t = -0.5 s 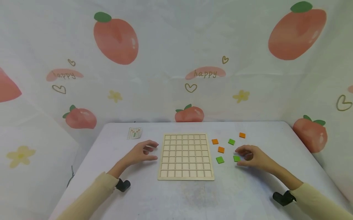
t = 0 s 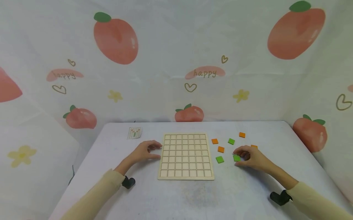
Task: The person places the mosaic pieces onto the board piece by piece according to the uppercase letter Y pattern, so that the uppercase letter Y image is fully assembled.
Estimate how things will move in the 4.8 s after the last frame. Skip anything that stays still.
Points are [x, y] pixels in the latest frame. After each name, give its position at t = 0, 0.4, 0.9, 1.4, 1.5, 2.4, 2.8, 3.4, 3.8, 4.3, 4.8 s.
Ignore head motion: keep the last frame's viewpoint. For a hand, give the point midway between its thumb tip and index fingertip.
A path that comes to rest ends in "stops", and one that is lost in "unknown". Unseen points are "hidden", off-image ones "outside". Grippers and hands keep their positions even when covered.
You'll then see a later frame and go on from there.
green square mosaic tile: [237, 158] [237, 159] [236, 157] [235, 154] [234, 153] [215, 155] [205, 158] [192, 161] [188, 163] [186, 164] [186, 165]
right hand: [234, 160] [235, 161] [234, 160] [233, 157] [232, 156] [213, 157] [203, 160] [189, 164] [185, 166] [183, 168] [182, 169]

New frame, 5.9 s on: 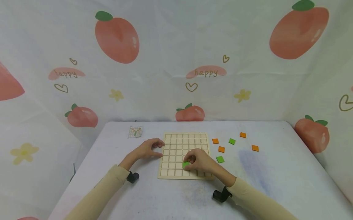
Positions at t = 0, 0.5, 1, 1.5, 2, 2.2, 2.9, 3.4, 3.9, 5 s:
green square mosaic tile: [221, 159] [221, 159] [221, 159] [221, 159] [221, 159] [221, 159] [221, 159] [220, 160] [220, 159] [206, 154]
right hand: [182, 168] [189, 165] [210, 160] [222, 159] [226, 160] [224, 160] [219, 162] [219, 162] [218, 162] [204, 156]

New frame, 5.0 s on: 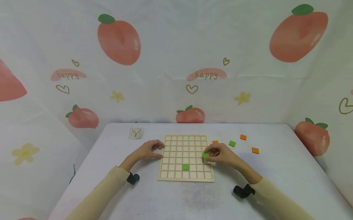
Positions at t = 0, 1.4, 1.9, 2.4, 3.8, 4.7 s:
green square mosaic tile: [206, 155] [189, 156] [187, 158] stops
right hand: [204, 158] [187, 159] [183, 161] [182, 162] [198, 156] [227, 154]

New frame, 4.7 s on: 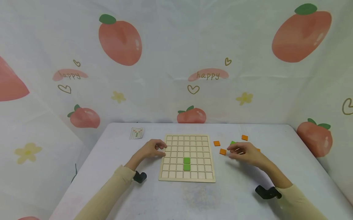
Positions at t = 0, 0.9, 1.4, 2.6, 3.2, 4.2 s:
green square mosaic tile: [233, 143] [233, 143] [234, 144] [231, 142] [224, 140] [206, 149]
right hand: [229, 155] [234, 144] [231, 146] [230, 144] [222, 142] [203, 151]

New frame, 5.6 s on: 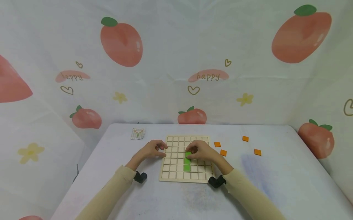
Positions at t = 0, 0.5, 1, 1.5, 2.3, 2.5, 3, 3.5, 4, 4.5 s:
right hand: [185, 156] [184, 156] [183, 156] [183, 156] [203, 153] [210, 154] [223, 155] [222, 153] [221, 153] [220, 153]

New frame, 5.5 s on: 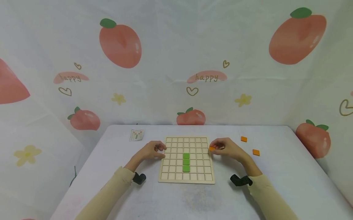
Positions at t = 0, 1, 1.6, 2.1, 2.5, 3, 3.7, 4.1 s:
orange square mosaic tile: [212, 149] [198, 149] [188, 146] [182, 144] [178, 143] [175, 144] stops
right hand: [210, 152] [196, 152] [185, 148] [178, 146] [174, 145] stops

